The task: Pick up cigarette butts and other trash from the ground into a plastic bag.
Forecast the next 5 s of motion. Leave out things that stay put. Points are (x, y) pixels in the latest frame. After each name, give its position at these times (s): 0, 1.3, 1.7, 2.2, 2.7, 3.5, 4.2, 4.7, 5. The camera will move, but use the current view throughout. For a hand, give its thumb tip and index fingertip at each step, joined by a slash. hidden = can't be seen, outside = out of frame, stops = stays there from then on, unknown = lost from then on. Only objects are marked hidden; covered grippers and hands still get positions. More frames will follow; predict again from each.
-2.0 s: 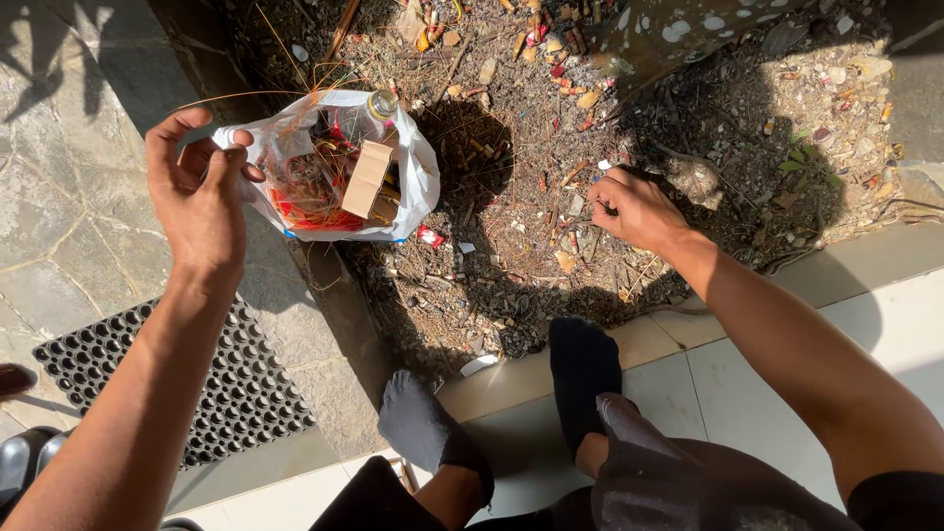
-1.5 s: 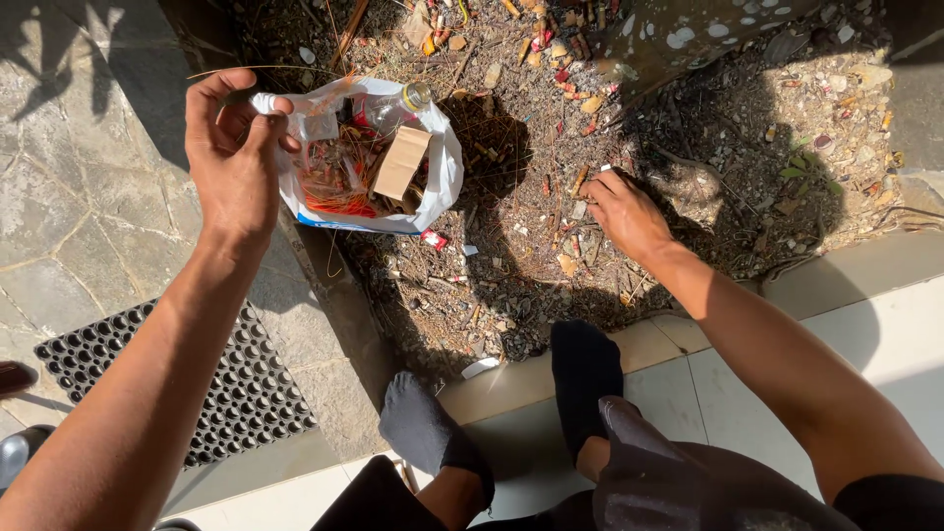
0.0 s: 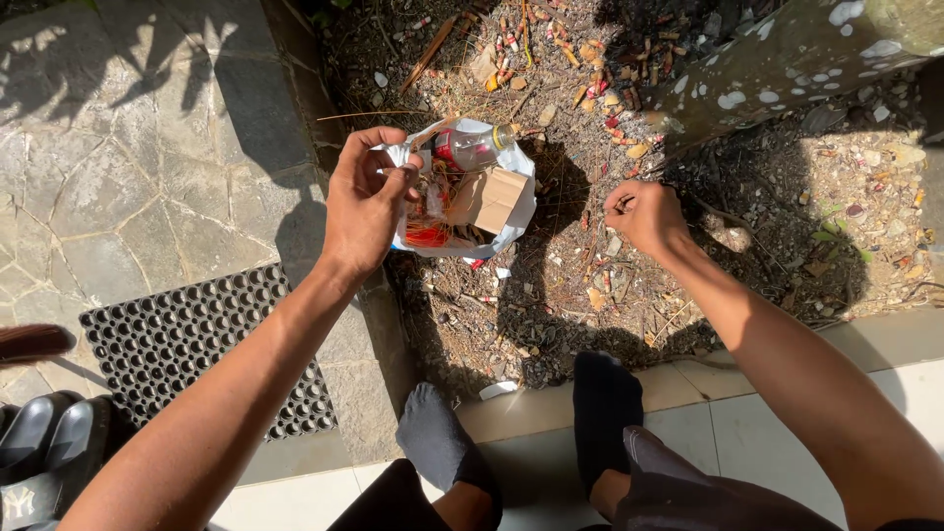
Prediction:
white plastic trash bag: (460, 189) (411, 189) (394, 184) (377, 172) (384, 178) (425, 143) stops
left hand: (409, 168)/(403, 141) (344, 163)/(328, 141) (301, 188)/(285, 160) (294, 189)/(274, 158) (301, 172)/(263, 143) (342, 151)/(311, 106) (337, 153)/(308, 112) stops
right hand: (615, 217)/(613, 208) (484, 194)/(494, 199) (488, 177)/(494, 183) (519, 190)/(505, 178) (611, 278)/(590, 268) (619, 301)/(609, 292) (618, 292)/(596, 283) (607, 232)/(591, 230) (605, 231)/(596, 227)

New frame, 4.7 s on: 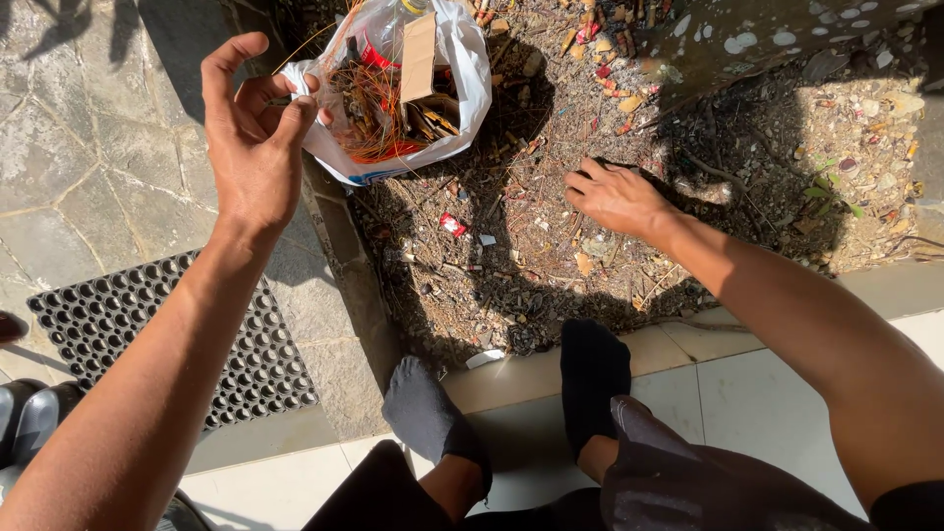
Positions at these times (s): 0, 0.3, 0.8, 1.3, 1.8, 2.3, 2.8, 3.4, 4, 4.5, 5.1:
white plastic trash bag: (398, 91) (400, 90) (400, 91) (398, 94) (400, 120) (405, 120) (415, 69) (391, 94) (387, 93) (381, 98) (380, 97)
handful of cigarette butts: hidden hidden hidden hidden hidden (570, 135) (318, 86) hidden hidden hidden hidden
left hand: (304, 103)/(261, 52) (298, 104)/(263, 56) (303, 103)/(266, 54) (301, 109)/(267, 51) (303, 102)/(270, 55) (314, 111)/(271, 59) (286, 123)/(259, 76) (274, 116)/(260, 73) (284, 119)/(259, 76) (277, 128)/(258, 86) (276, 130)/(260, 89)
right hand: (596, 190)/(580, 188) (594, 189)/(584, 185) (594, 176)/(577, 172) (589, 228)/(572, 217) (585, 227)/(573, 220) (552, 151)/(550, 142) (335, 79)/(331, 89) (607, 117)/(600, 106) (594, 132)/(593, 128) (508, 166)/(503, 159) (516, 161)/(513, 162)

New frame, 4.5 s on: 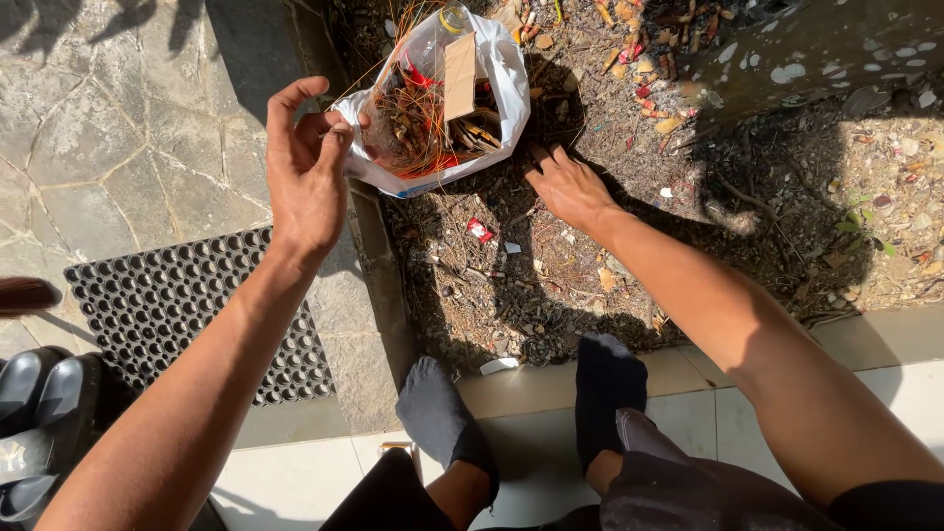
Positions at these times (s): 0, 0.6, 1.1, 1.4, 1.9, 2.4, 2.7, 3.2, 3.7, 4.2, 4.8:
white plastic trash bag: (437, 106) (436, 105) (436, 108) (434, 116) (423, 125) (416, 140) (403, 146) (388, 153) (404, 160) (414, 165) (411, 167)
small red and white wrapper: (479, 230) (479, 230) (479, 230) (479, 230) hidden hidden hidden (385, 224) (368, 163) (373, 166) (378, 171)
handful of cigarette butts: hidden hidden (545, 93) (384, 120) hidden hidden hidden hidden hidden hidden hidden
left hand: (335, 127)/(322, 85) (335, 129)/(324, 89) (344, 131)/(329, 92) (337, 131)/(319, 95) (327, 169)/(298, 129) (326, 184)/(297, 144) (324, 195)/(298, 157) (340, 208)/(308, 173) (341, 209)/(308, 170) (347, 205)/(315, 167) (350, 204)/(319, 168)
right hand: (541, 181)/(537, 174) (550, 177)/(546, 177) (528, 100)/(523, 77) (377, 133)/(359, 104) (514, 240)/(485, 240) (511, 277)/(502, 273) (514, 259)/(524, 263) (412, 241)/(403, 219) (477, 294)/(474, 291) (496, 274)/(485, 274) (539, 298)/(553, 302)

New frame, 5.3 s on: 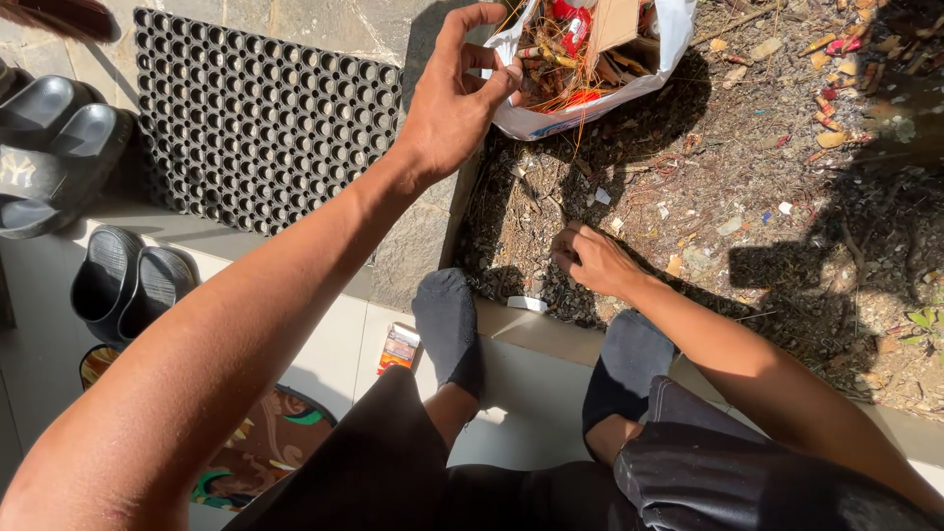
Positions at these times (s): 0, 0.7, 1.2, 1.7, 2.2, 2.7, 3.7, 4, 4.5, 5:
white plastic trash bag: (594, 56) (602, 72) (578, 81) (576, 80) (577, 74) (577, 61) (589, 69) (584, 79) (585, 93) (602, 54)
small red and white wrapper: (577, 30) (581, 47) (557, 58) (554, 55) (554, 53) (552, 53) (569, 70) (563, 76) (568, 89) (583, 52)
white paper strip: (527, 304) (532, 303) (533, 283) (551, 314) (551, 322) (574, 205) (558, 116) (560, 120) (562, 138) (600, 89)
left hand: (515, 65)/(502, 11) (527, 103)/(512, 57) (505, 115)/(493, 67) (506, 110)/(498, 60) (509, 108)/(501, 58) (512, 108)/(504, 63) (515, 138)/(509, 98) (525, 145)/(519, 103) (528, 163)/(536, 136) (551, 116)/(562, 87)
right hand: (559, 257)/(562, 256) (546, 315)/(558, 296) (564, 292)/(585, 297) (589, 293)/(599, 295) (571, 306)/(544, 294) (559, 207)/(549, 211) (512, 312)/(509, 301) (525, 305)/(496, 287) (662, 186)/(651, 183) (797, 98)/(807, 61)

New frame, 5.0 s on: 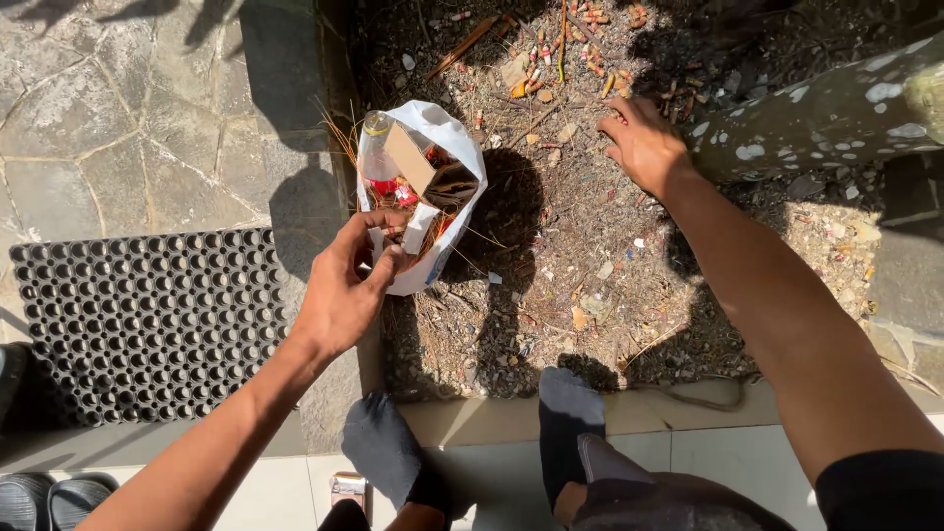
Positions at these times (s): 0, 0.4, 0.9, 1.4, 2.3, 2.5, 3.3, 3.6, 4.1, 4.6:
white plastic trash bag: (419, 192) (462, 205) (445, 216) (446, 218) (451, 218) (450, 223) (439, 222) (437, 214) (434, 199) (434, 172)
white paper strip: (419, 227) (451, 231) (438, 237) (436, 242) (444, 241) (439, 248) (430, 249) (431, 241) (441, 234) (443, 201)
handful of cigarette butts: hidden hidden hidden hidden hidden hidden hidden hidden (658, 102) (509, 162)
left hand: (396, 251)/(399, 223) (423, 202)/(426, 169) (395, 220)/(393, 186) (380, 228)/(375, 186) (389, 226)/(383, 185) (397, 228)/(391, 184) (371, 223)/(364, 184) (371, 227)/(364, 188) (419, 187)/(408, 132) (410, 161)/(396, 116)
right hand: (606, 152)/(601, 124) (645, 128)/(636, 118) (510, 191)/(501, 184) (683, 88)/(694, 57) (687, 96)/(699, 70) (683, 102)/(686, 96) (682, 99)/(672, 95) (682, 102)/(680, 98) (669, 105)/(666, 95) (499, 179)/(481, 162)

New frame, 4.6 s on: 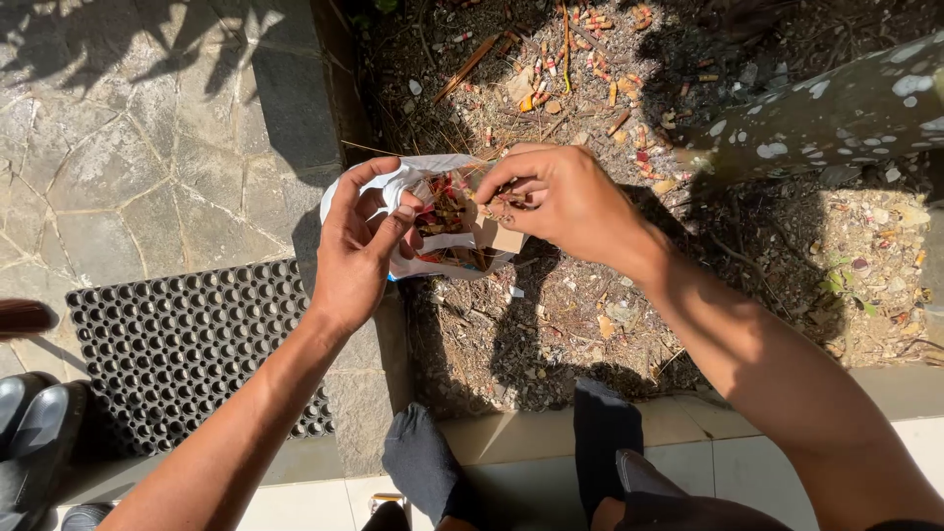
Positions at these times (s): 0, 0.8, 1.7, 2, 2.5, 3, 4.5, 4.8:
white plastic trash bag: (435, 215) (440, 198) (435, 192) (426, 191) (431, 192) (430, 191) (428, 176) (422, 183)
white paper strip: (447, 242) (419, 234) (418, 221) (411, 221) (412, 221) (413, 220) hidden (406, 211)
left hand: (411, 207)/(395, 165) (345, 181)/(324, 138) (364, 190)/(347, 153) (350, 192)/(334, 156) (356, 194)/(339, 160) (354, 201)/(341, 165) (329, 172)/(322, 145) (326, 170)/(320, 141)
right hand: (501, 215)/(481, 200) (551, 180)/(538, 199) (636, 169)/(624, 160) (640, 150)/(631, 156) (653, 144)/(649, 123) (641, 137)/(628, 132) (402, 212)/(363, 179) (627, 139)/(610, 129)

